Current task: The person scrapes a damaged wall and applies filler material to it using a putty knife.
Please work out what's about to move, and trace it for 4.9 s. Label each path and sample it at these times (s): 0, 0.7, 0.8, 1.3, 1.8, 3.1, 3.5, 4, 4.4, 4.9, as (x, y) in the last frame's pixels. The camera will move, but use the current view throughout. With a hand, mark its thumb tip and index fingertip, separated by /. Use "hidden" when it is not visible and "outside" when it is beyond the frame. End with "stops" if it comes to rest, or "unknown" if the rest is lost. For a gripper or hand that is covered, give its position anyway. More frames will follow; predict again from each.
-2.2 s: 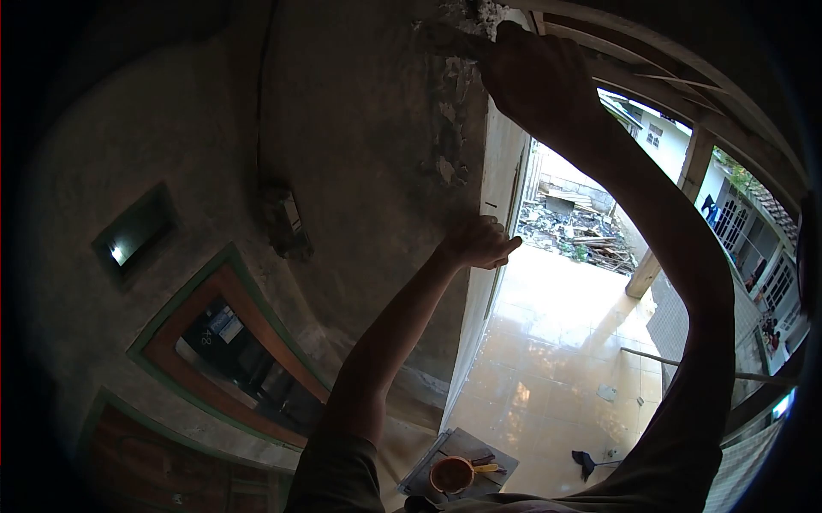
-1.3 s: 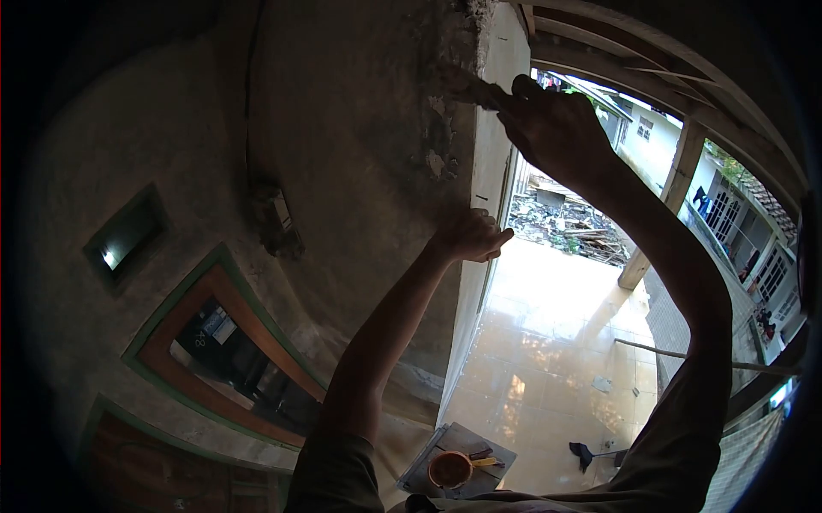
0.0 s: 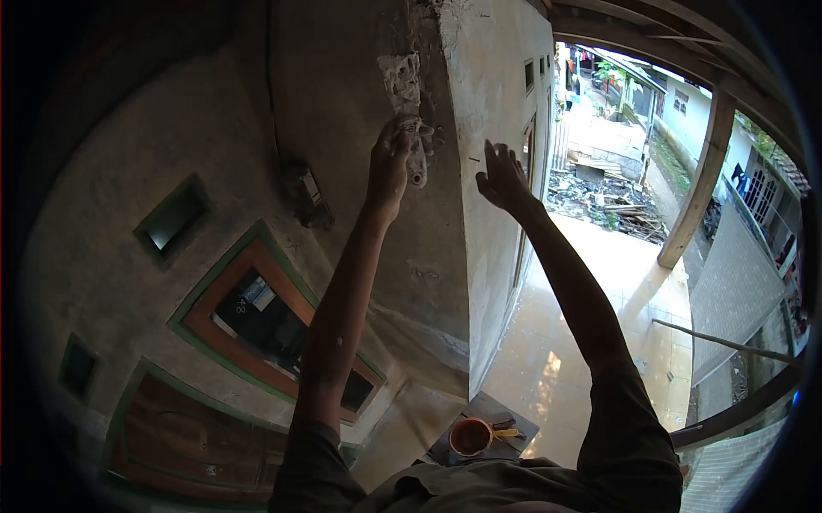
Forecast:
putty knife: (407, 113) (402, 47) (408, 59) (413, 57) (405, 75) (401, 54) (404, 70) (418, 89) (430, 109) (430, 111)
left hand: (409, 129)/(419, 118) (399, 47)/(410, 67) (404, 63)/(414, 83) (405, 63)/(418, 76) (393, 78)/(406, 96) (392, 55)/(403, 74) (393, 71)/(405, 90) (409, 87)/(416, 110) (424, 119)/(422, 125) (421, 113)/(422, 130)
right hand: (485, 170)/(490, 140) (477, 169)/(472, 166) stops

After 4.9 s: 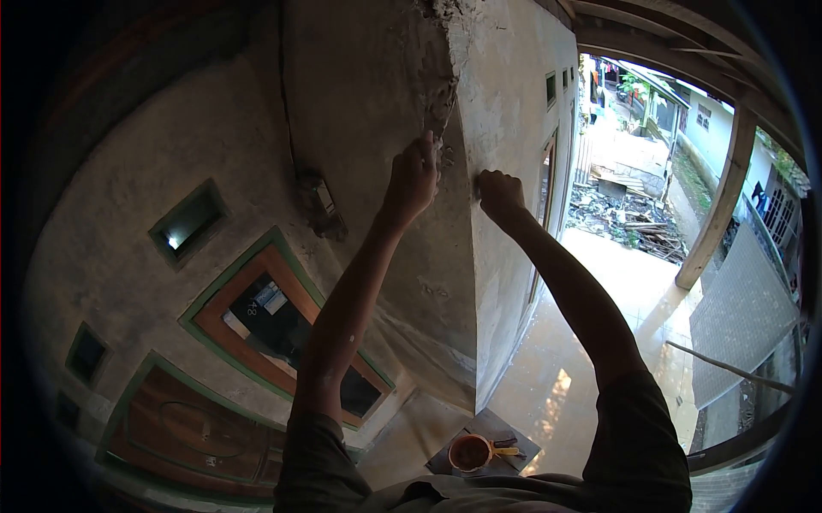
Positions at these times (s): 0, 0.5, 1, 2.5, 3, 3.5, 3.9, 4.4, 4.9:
putty knife: (438, 131) (400, 90) (395, 61) (424, 122) (425, 174) (485, 146) (528, 82) (506, 36) (489, 28)
left hand: (428, 133)/(430, 150) (392, 99)/(403, 116) (387, 63)/(399, 84) (416, 134)/(428, 154) (420, 181)/(426, 195) (480, 168)/(485, 167) (512, 182)/(513, 169) (506, 181)/(503, 181) (507, 182)/(502, 180)
right hand: (487, 195)/(486, 189) (487, 193)/(486, 190) (486, 191)/(485, 191) (485, 192)/(484, 190) (483, 192)/(482, 191) (499, 174)/(476, 181) (534, 100)/(526, 102) (509, 50)/(505, 48) (477, 45)/(477, 47)

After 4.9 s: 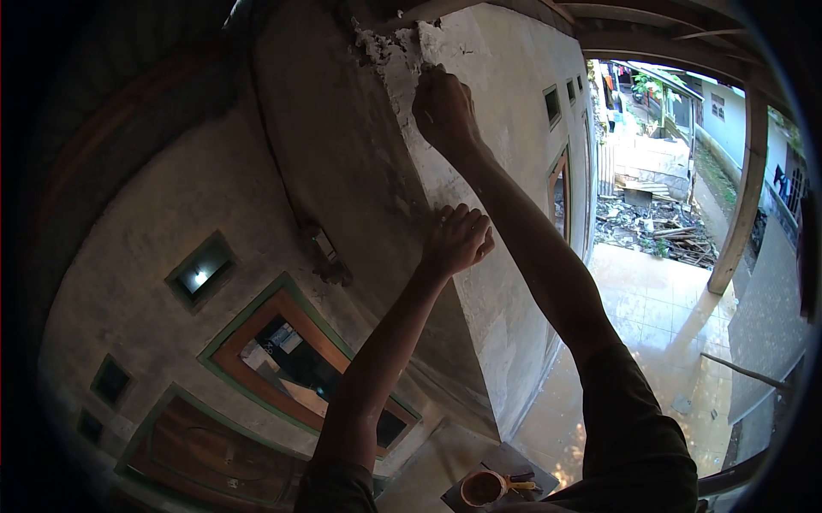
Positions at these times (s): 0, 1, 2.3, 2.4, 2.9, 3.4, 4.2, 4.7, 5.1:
putty knife: (430, 62) (456, 38) (445, 33) (469, 30) (434, 31) (434, 34) (420, 44) (416, 57) (429, 92)
left hand: (486, 228)/(478, 227) (481, 246)/(473, 244) (477, 250)/(472, 245) stops
right hand: (420, 84)/(423, 86) (466, 44)/(481, 51) (437, 28)/(469, 34) (449, 29)/(481, 36) (429, 24)/(461, 32) (430, 28)/(460, 38) (420, 53)/(442, 44) (437, 79)/(444, 79) (437, 118)/(451, 123)

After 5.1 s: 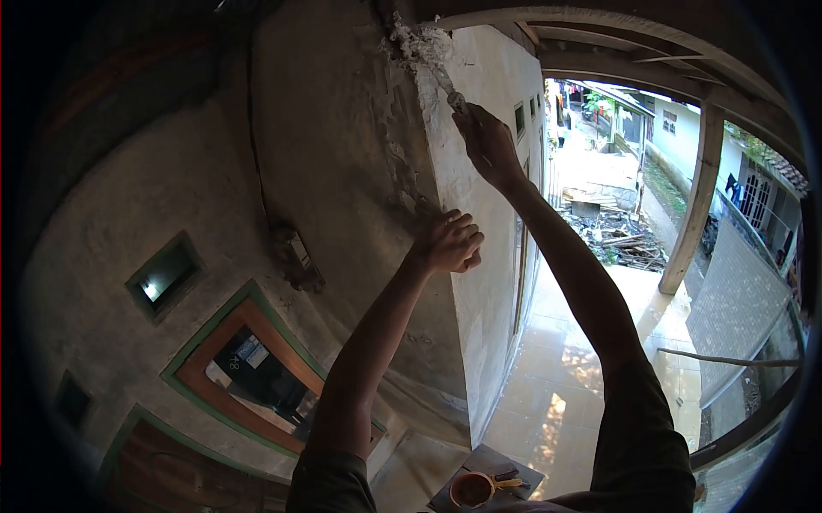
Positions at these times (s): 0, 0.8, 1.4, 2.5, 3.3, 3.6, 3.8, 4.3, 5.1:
putty knife: (452, 95) (464, 126) (468, 106) (477, 135) (532, 395) (506, 460) (484, 471) (477, 489) (474, 490)
left hand: (475, 252)/(468, 243) (471, 249)/(469, 244) (471, 250)/(467, 244) (469, 250)/(466, 245) (430, 430)/(426, 433) (432, 480)/(428, 481) (441, 496)/(439, 498) (452, 500)/(458, 504) (454, 502)/(454, 504)
right hand: (458, 119)/(468, 125) (472, 148)/(476, 146) (477, 136)/(480, 132) (480, 165)/(487, 158) (531, 410)/(537, 405) (506, 464)/(515, 464) (491, 477)/(497, 476) (478, 494)/(480, 494) (475, 491)/(481, 493)

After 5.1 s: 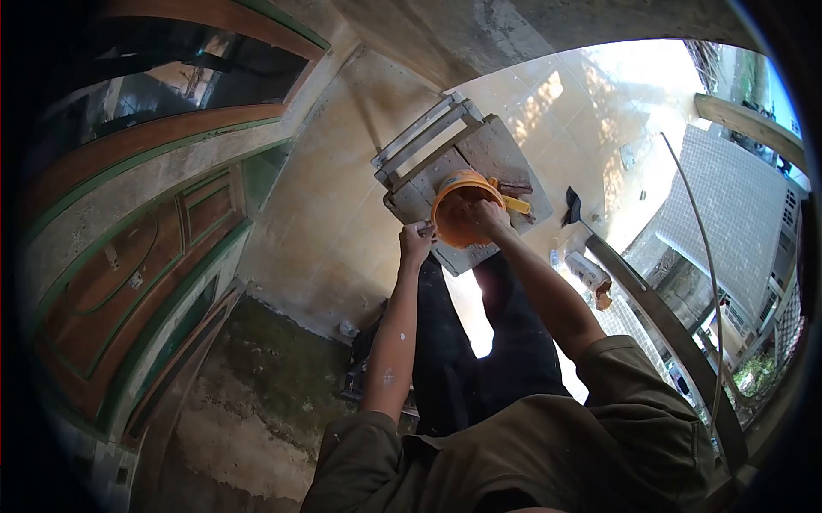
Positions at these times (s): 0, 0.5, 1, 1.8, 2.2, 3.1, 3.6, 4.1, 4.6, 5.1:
right hand: (470, 211)/(475, 213) (474, 228)/(474, 226) (471, 226)/(474, 223) (463, 223)/(464, 224) (479, 231)/(484, 232) unknown

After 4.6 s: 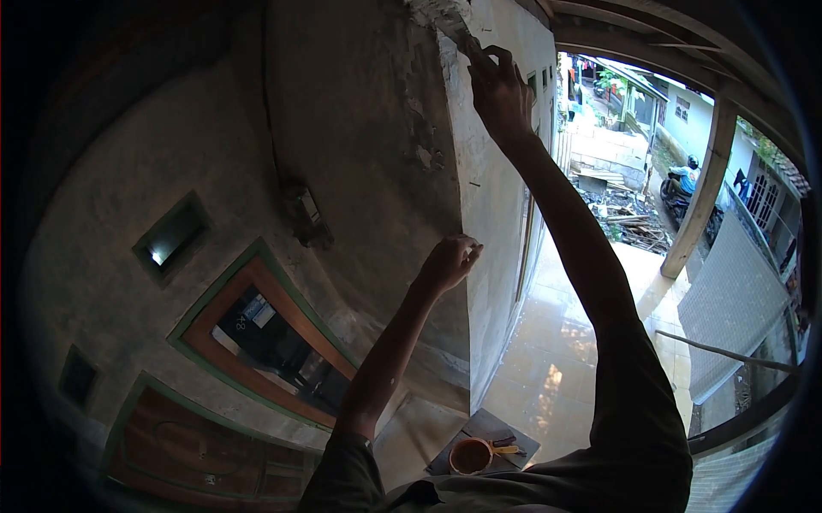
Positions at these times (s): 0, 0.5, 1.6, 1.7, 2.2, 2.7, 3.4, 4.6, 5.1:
putty knife: (467, 44) (500, 48) (461, 59) (464, 68) (444, 21) (429, 20) (444, 52) (457, 43) (464, 31)
right hand: (475, 71)/(471, 43) (507, 81)/(507, 49) (486, 84)/(470, 61) (488, 95)/(469, 67) (466, 40)/(453, 21) (443, 50)/(438, 28) (463, 84)/(450, 55) (468, 84)/(461, 48) (473, 67)/(470, 39)

